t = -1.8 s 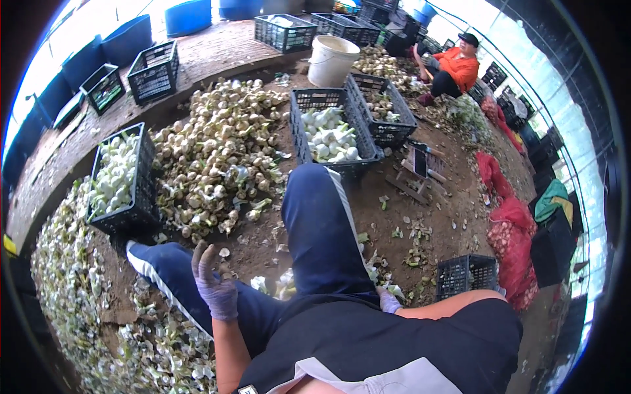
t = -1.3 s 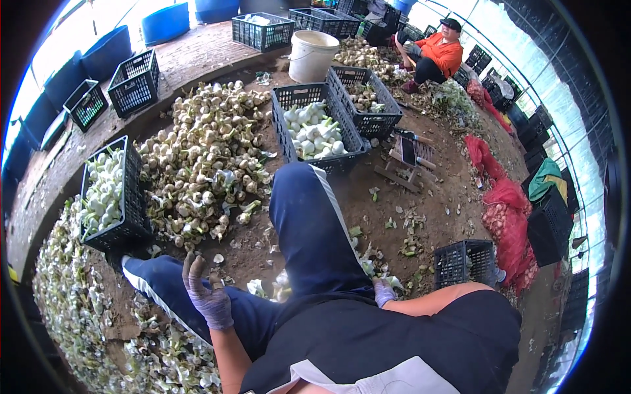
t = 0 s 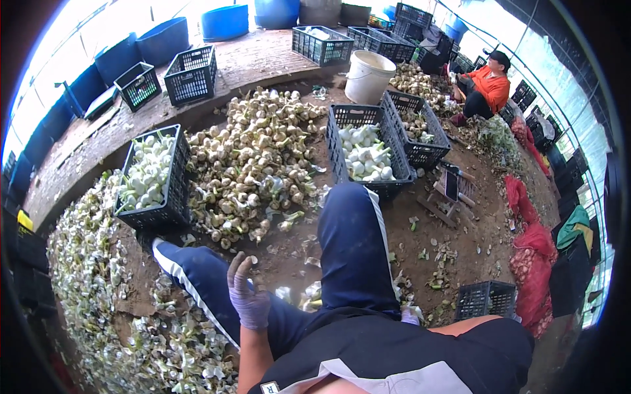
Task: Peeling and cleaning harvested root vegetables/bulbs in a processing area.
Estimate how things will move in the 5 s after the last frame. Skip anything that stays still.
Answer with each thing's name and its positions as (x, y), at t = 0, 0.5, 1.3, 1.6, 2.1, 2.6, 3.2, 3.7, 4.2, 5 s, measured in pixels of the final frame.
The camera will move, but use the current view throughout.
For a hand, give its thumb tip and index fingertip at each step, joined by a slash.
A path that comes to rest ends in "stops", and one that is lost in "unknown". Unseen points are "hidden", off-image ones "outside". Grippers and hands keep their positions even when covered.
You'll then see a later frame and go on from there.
left hand: (255, 281)/(250, 260) (260, 281)/(260, 258) (281, 278)/(281, 252) (277, 276)/(279, 250) (274, 290)/(280, 266) (269, 293)/(279, 273) (269, 296)/(277, 285) (295, 276)/(304, 265) (297, 243)/(300, 240) (279, 175)/(277, 150)
right hand: (403, 306)/(403, 310) (401, 305)/(406, 309) (350, 284)/(355, 282) (327, 287)/(330, 282) (317, 305)/(318, 300) (378, 323)/(378, 321) (405, 292)/(408, 286) (314, 186)/(308, 177) (258, 205)/(253, 196) (307, 174)/(293, 148)

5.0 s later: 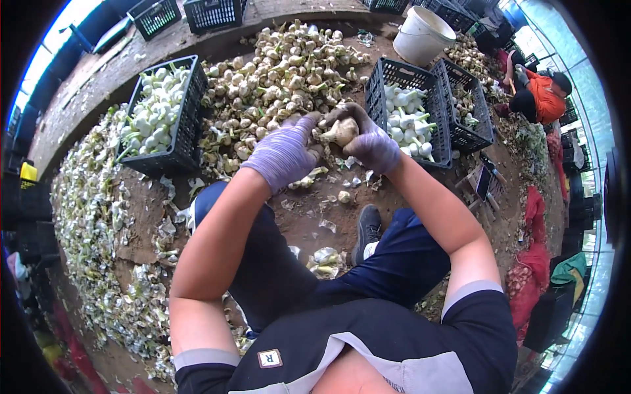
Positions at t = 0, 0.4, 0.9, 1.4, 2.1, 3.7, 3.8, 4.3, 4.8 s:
garlic bulb with green stalk: (342, 131) (331, 156) (342, 135) (370, 127) (375, 123) (372, 113) (370, 112) (348, 96) (375, 140)
left hand: (314, 146)/(316, 113) (307, 155)/(308, 137) (322, 127)/(319, 108) (339, 119)/(342, 108) (360, 109)/(362, 102) (351, 118)/(350, 111) (354, 117)/(353, 111) (322, 102)/(326, 99) (356, 137)/(356, 137)
right hand: (349, 153)/(336, 114) (348, 152)/(329, 138) (337, 154)/(351, 139) (388, 121)/(368, 112) (371, 138)/(382, 119) (417, 117)/(411, 115) (401, 124)/(404, 121) (392, 138)/(391, 142) (379, 135)/(377, 124)

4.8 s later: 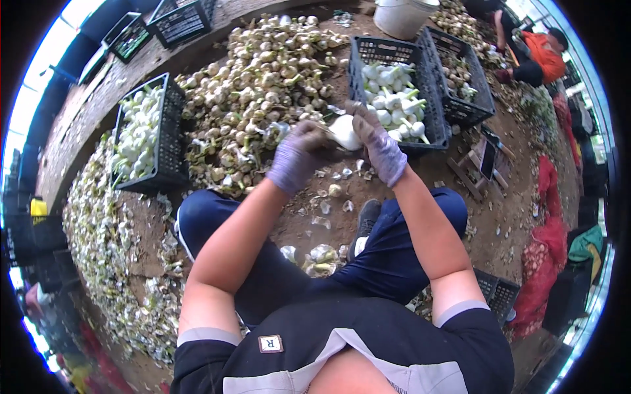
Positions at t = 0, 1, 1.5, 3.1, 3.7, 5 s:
garlic bulb with green stalk: hidden hidden hidden hidden (268, 130) (281, 137)
left hand: (320, 134)/(321, 132) (199, 170)/(196, 161) (229, 135)/(227, 123) (180, 143)/(173, 128) (250, 131)/(252, 127) (263, 135)/(273, 131)
right hand: (349, 126)/(347, 112) (333, 228)/(328, 221) (304, 199)/(303, 194) (287, 77)/(287, 67) (264, 144)/(272, 120) (277, 148)/(283, 125)

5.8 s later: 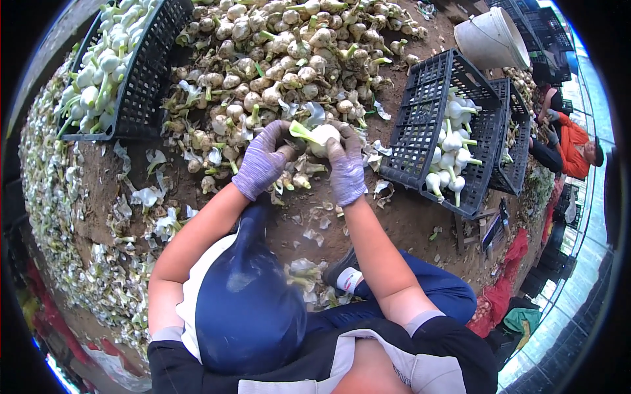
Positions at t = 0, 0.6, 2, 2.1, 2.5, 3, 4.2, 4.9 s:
garlic bulb with green stalk: (323, 139) (317, 146) (290, 128) (281, 122) (338, 147) hidden hidden hidden
left hand: (297, 151)/(299, 130) (302, 159)/(306, 147) (270, 135)/(272, 132) (263, 132)/(266, 128) (281, 138)/(291, 122) (262, 109)/(270, 91) (288, 119)/(292, 111) (294, 148)/(305, 135)
right hand: (327, 143)/(334, 126) (336, 135)/(324, 131) (345, 140)/(342, 126) (356, 146)/(356, 131) (334, 147)/(334, 138) (397, 124)/(385, 112) (292, 152)/(304, 139) (332, 122)/(315, 122)

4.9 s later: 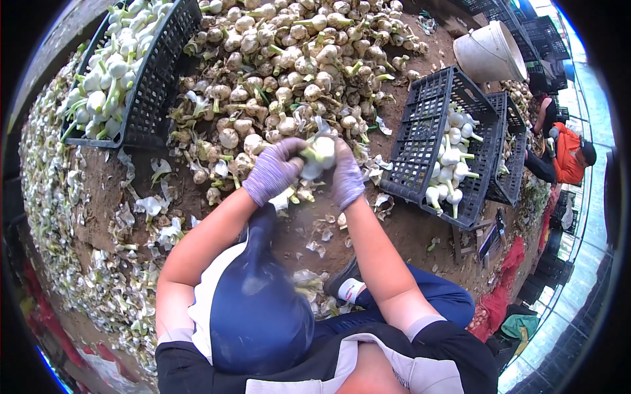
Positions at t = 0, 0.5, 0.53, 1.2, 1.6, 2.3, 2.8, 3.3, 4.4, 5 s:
garlic bulb with short stalk: (321, 151) (303, 204) (304, 204) (301, 144) (318, 192) hidden hidden hidden hidden hidden
garlic bulb with green stalk: hidden hidden hidden hidden hidden (294, 156) (300, 154) (306, 156) (309, 178) (304, 146)
left hand: (302, 164)/(312, 151) (292, 174)/(299, 167) (292, 178)/(299, 170) (282, 146)/(284, 141) (311, 203)/(313, 188) (278, 138)/(278, 128) (288, 140)/(289, 121) (277, 157)/(285, 140) (265, 161)/(270, 141) (295, 164)/(289, 158)
right hand: (338, 139)/(322, 138) (295, 204)/(292, 162) (298, 199)/(294, 161) (361, 158)/(357, 151) (322, 173)/(312, 172) (281, 180)/(302, 143) (299, 167)/(304, 145) (302, 166)/(310, 142) (325, 169)/(296, 184) (303, 163)/(310, 159)

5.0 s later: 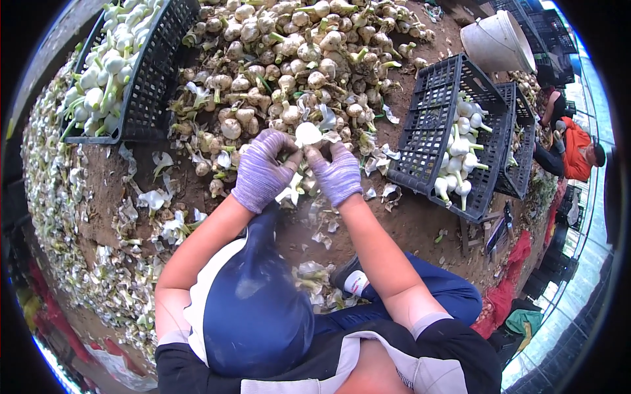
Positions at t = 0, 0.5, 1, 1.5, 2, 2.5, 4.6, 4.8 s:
garlic bulb with green stalk: (308, 135) (300, 133) (294, 133) (289, 130) (315, 159) (98, 68) hidden hidden
left hand: (298, 154)/(292, 148) (289, 150)/(283, 146) (284, 150)/(275, 147) (274, 138)/(281, 131) (295, 161)/(301, 158) (90, 88)/(88, 84) (311, 162)/(314, 131) (292, 140)/(293, 117)
right hand: (306, 153)/(314, 149) (306, 148)/(318, 152) (309, 149)/(319, 149) (374, 122)/(373, 121) (333, 138)/(322, 131) (337, 154)/(338, 145) (313, 136)/(310, 127) (302, 159)/(322, 135)

